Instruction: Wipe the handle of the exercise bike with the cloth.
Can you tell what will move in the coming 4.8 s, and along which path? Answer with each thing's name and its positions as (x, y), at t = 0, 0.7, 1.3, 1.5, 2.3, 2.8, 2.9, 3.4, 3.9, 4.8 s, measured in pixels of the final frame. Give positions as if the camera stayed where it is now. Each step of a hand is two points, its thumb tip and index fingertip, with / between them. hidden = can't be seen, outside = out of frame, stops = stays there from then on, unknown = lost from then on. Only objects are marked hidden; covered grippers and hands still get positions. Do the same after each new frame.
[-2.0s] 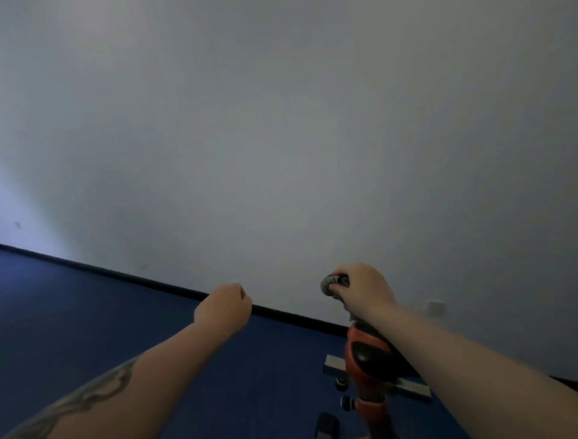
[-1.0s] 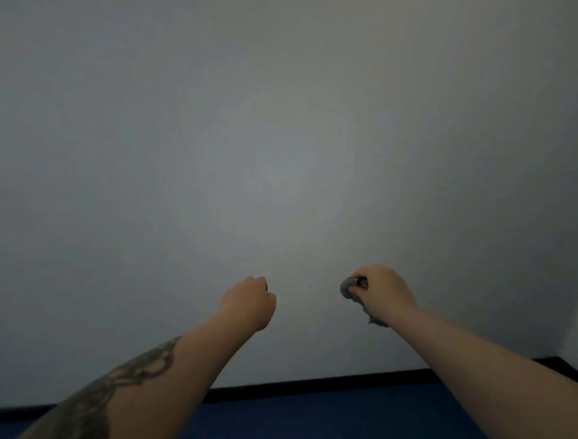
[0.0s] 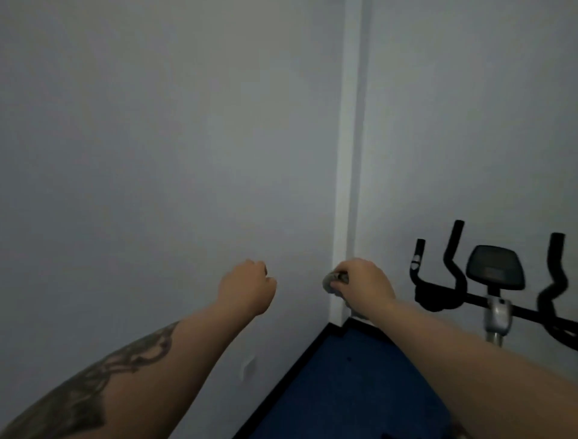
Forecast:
small grey cloth: (336, 285) (368, 270) (425, 288) (432, 287) (433, 286) (425, 294) (429, 292) (439, 286) (443, 282) (441, 297)
left hand: (268, 273)/(261, 271) (321, 254)/(322, 254) (395, 270)/(398, 269) (406, 274)/(408, 274) (422, 282)/(433, 280) (419, 280)/(431, 281) (419, 280)/(431, 281) stops
right hand: (334, 280)/(336, 277) (368, 264)/(371, 266) (426, 285)/(425, 283) (431, 284)/(435, 279) (430, 287)/(436, 283) (422, 293)/(425, 288) (428, 293)/(430, 285) (440, 290)/(440, 281) (442, 284)/(442, 276) (438, 298)/(442, 291)

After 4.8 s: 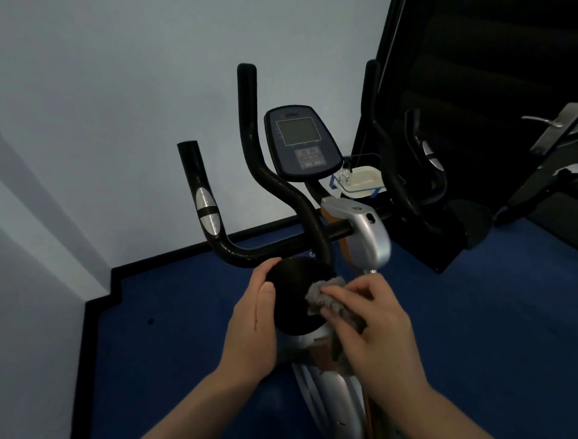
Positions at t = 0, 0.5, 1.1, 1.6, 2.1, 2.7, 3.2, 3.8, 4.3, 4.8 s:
small grey cloth: (330, 305) (298, 307) (350, 248) (316, 226) (308, 211) (311, 217) (311, 213) (314, 218) (287, 191) (255, 165)
left hand: (267, 280)/(286, 261) (267, 278)/(282, 255) (286, 254)/(292, 234) (288, 235)/(287, 218) (281, 231)/(287, 220) (282, 230)/(290, 221) (284, 231)/(292, 223) (281, 233)/(289, 224) (238, 179)/(246, 169) (216, 148)/(225, 144)
right hand: (325, 310)/(320, 286) (290, 284)/(285, 270) (346, 223)/(347, 212) (309, 218)/(310, 206) (305, 200)/(304, 188) (309, 208)/(310, 200) (304, 210)/(311, 207) (310, 214)/(320, 216) (283, 188)/(294, 186) (252, 158)/(259, 155)

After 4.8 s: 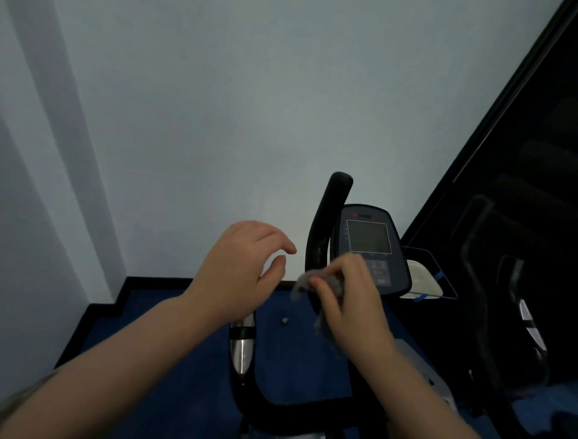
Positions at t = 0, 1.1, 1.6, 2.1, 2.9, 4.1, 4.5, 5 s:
small grey cloth: (317, 289) (319, 268) (320, 271) (337, 221) (329, 234) (309, 275) (307, 275) (362, 375)
left hand: (280, 259)/(290, 253) (271, 243)/(280, 252) (272, 246)/(280, 253) (272, 248)/(280, 255) (270, 247)/(279, 256) (274, 249)/(277, 256) (277, 247)/(278, 254) (307, 302)/(316, 301)
right hand: (315, 277)/(325, 279) (318, 264)/(332, 275) (320, 269)/(332, 278) (342, 205)/(347, 186) (332, 231)/(335, 230) (310, 271)/(303, 265) (297, 267)/(296, 262) (349, 365)/(344, 357)

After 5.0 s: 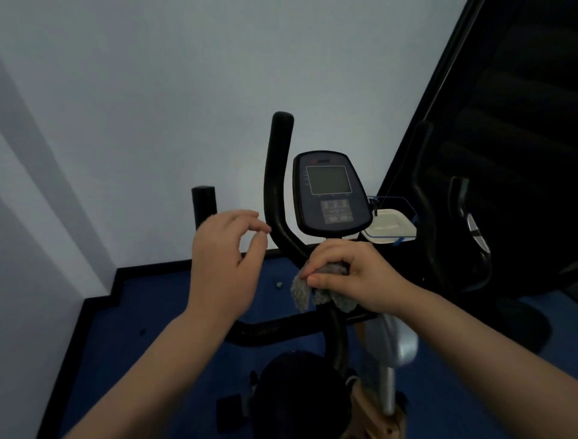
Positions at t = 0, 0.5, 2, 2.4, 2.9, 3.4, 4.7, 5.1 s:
small grey cloth: (319, 286) (357, 385) (292, 305) (294, 327) (286, 325) (277, 329) (200, 323) (194, 314)
left hand: (260, 230)/(270, 230) (304, 313)/(304, 293) (281, 343)/(276, 317) (279, 365)/(267, 317) (283, 362)/(263, 307) (282, 373)/(242, 306) (175, 264)/(185, 233) (188, 209)/(202, 180)
right hand: (307, 280)/(303, 274) (341, 356)/(336, 349) (281, 308)/(280, 284) (294, 337)/(269, 306) (295, 341)/(276, 306) (273, 335)/(254, 304) (215, 298)/(227, 266) (200, 281)/(242, 247)

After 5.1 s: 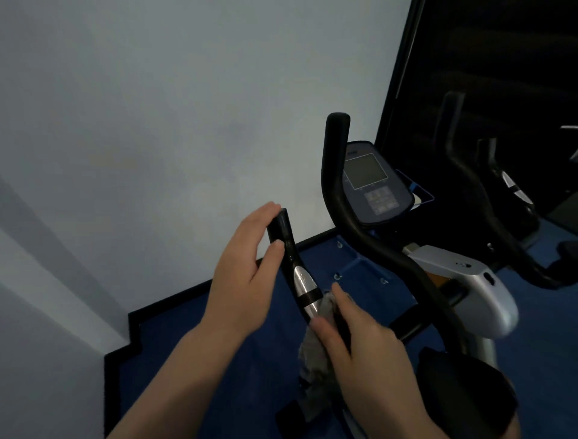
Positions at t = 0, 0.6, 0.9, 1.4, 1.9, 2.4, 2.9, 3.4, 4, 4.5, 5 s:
small grey cloth: (319, 348) (291, 281) (280, 229) (289, 245) (322, 312) (392, 324) (392, 329) (384, 335) (324, 341) (292, 286) (285, 242)
left hand: (276, 240)/(281, 205) (272, 243)/(282, 207) (263, 234)/(271, 202) (265, 229)/(267, 201) (307, 249)/(288, 204) (325, 276)/(310, 232) (329, 277)/(314, 231) (322, 276)/(313, 232) (296, 243)/(278, 194) (277, 228)/(287, 203) (264, 225)/(276, 200)
right hand: (313, 312)/(335, 263) (285, 265)/(302, 236) (275, 221)/(287, 189) (280, 230)/(284, 213) (305, 309)/(304, 280) (412, 328)/(373, 314) (400, 342)/(372, 318) (385, 348)/(359, 316) (306, 333)/(328, 318) (291, 258)/(288, 267) (276, 234)/(273, 233)

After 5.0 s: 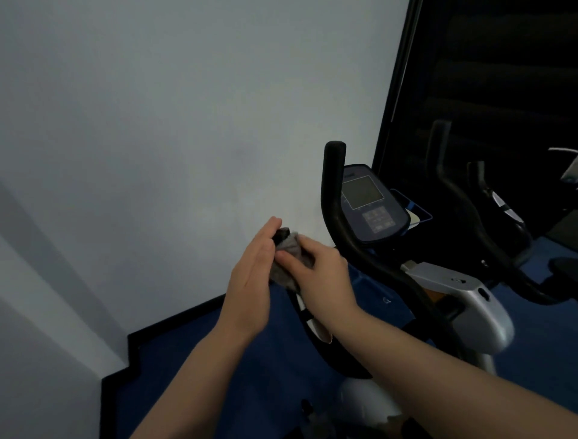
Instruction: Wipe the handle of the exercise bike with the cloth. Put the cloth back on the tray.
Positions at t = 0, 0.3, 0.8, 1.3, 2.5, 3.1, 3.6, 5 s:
small grey cloth: (288, 259) (283, 245) (318, 306) (371, 356) (432, 300) outside hidden hidden
left hand: (269, 242)/(280, 220) (266, 250)/(269, 220) (305, 254)/(280, 216) (321, 285)/(297, 243) (322, 307)/(322, 261) outside unknown
right hand: (279, 252)/(276, 250) (272, 246)/(275, 214) (300, 303)/(300, 300) (379, 373)/(348, 344) (444, 297)/(427, 274) outside unknown

